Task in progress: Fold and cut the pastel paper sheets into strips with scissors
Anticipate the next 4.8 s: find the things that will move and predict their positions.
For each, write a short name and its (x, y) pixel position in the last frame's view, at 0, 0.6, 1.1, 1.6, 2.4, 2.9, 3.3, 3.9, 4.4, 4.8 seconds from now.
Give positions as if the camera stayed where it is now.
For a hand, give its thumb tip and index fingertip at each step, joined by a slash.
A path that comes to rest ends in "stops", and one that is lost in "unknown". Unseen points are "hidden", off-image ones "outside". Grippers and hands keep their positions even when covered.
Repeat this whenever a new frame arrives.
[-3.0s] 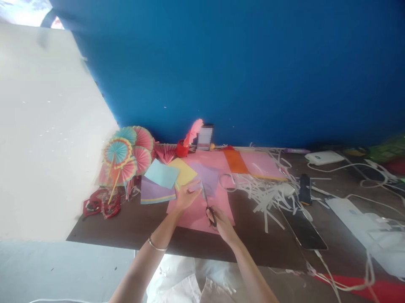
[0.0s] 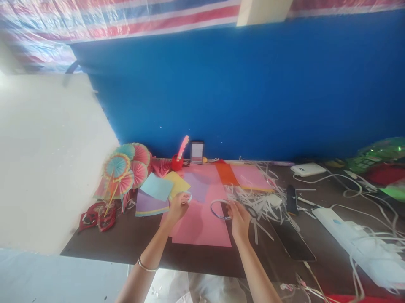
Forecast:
thin roll of tape: (220, 210) (218, 209) (206, 219) (201, 221) (201, 213) (203, 212) stops
light blue paper strip: hidden (185, 196) (189, 195) (193, 196) (196, 201) (196, 200) (197, 201) (196, 199) stops
right hand: (230, 202)/(227, 203) (225, 204)/(224, 202) (207, 208)/(205, 206) (202, 215)/(197, 206) (201, 201)/(200, 203) (199, 201)/(199, 203) (199, 201)/(200, 204) (199, 201)/(199, 202) (203, 206)/(197, 203) (205, 207)/(196, 203)

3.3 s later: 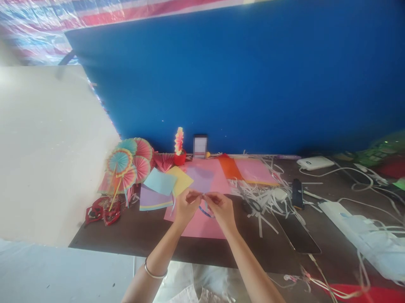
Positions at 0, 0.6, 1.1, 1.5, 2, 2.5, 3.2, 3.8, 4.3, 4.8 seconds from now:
left hand: (202, 196)/(200, 194) (201, 193)/(197, 193) (194, 187)/(188, 185) (195, 187)/(188, 186) (194, 188)/(189, 189) (204, 196)/(203, 195) (201, 193)/(202, 189) (201, 192)/(200, 188) (199, 189)/(195, 182) (199, 189)/(194, 180)
right hand: (204, 195)/(204, 198) (203, 195)/(203, 196) (207, 201)/(202, 198) (209, 202)/(200, 198) (208, 203)/(200, 198) (210, 204)/(201, 199) (211, 206)/(202, 200) (212, 208)/(202, 199) (214, 209)/(204, 200) (217, 211)/(204, 201)

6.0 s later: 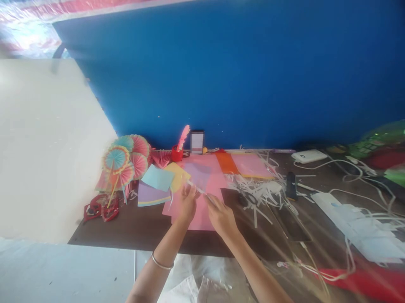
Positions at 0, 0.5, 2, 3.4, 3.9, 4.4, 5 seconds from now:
light blue paper strip: (194, 185) (191, 183) (191, 182) (204, 201) (195, 175) (196, 178) (196, 178)
light blue paper strip: (171, 198) (171, 198) (171, 198) (171, 198) (172, 194) (173, 191) (199, 181)
left hand: (196, 185)/(185, 174) (199, 187)/(195, 177) (194, 190)/(186, 178) (205, 200)/(206, 204) (194, 167)/(194, 167) (174, 193)/(175, 196) (198, 193)/(199, 190)
right hand: (215, 204)/(202, 195) (212, 204)/(204, 197) (212, 200)/(209, 199) (217, 204)/(211, 203) (223, 206)/(220, 204) (218, 205)/(216, 205) (213, 203)/(211, 204)

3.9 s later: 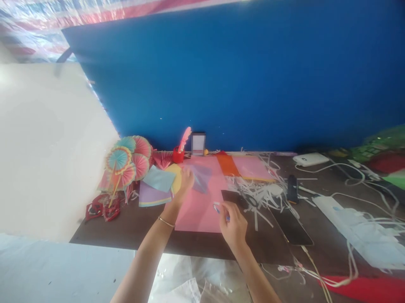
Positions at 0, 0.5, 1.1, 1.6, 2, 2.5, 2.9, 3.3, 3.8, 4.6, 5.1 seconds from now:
thin roll of tape: (222, 211) (219, 212) (214, 212) (212, 206) (216, 197) (220, 195) (225, 194) (219, 201) (217, 207) (207, 206) (206, 207)
light blue paper strip: (173, 195) (173, 192) (199, 183) (196, 195) (202, 198) (204, 201) (205, 195) (197, 191) (193, 188) (197, 197) (197, 197)
left hand: (194, 169)/(195, 168) (174, 194)/(176, 197) (198, 194)/(200, 191) (200, 200)/(197, 184) (201, 211)/(205, 194) (199, 216)/(204, 191) (196, 197)/(196, 193) (184, 187)/(181, 183) (189, 187)/(185, 179) (201, 198)/(199, 189) (201, 199)/(200, 190)
right hand: (223, 207)/(220, 206) (218, 207)/(216, 206) (213, 204)/(212, 205) (208, 199)/(208, 196) (208, 196)/(215, 187) (211, 192)/(220, 190) (218, 191)/(228, 190) (213, 197)/(224, 194) (210, 204)/(211, 206) (203, 200)/(204, 195) (203, 199)/(204, 195)

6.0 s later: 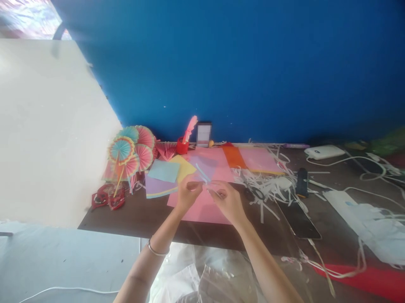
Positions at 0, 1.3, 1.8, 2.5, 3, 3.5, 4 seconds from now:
thin roll of tape: (216, 194) (213, 194) (210, 194) (206, 195) (202, 196) stops
light blue paper strip: (204, 185) (201, 182) (199, 183) (198, 185) (196, 185) stops
left hand: (204, 184)/(200, 176) (198, 179)/(199, 180) (199, 182)/(200, 193) (193, 178)/(200, 178) stops
right hand: (210, 190)/(209, 184) (211, 190)/(203, 186) (209, 192)/(204, 187) (209, 193)/(200, 190) (206, 195)/(198, 191) (207, 197)/(197, 187) (208, 197)/(196, 188)

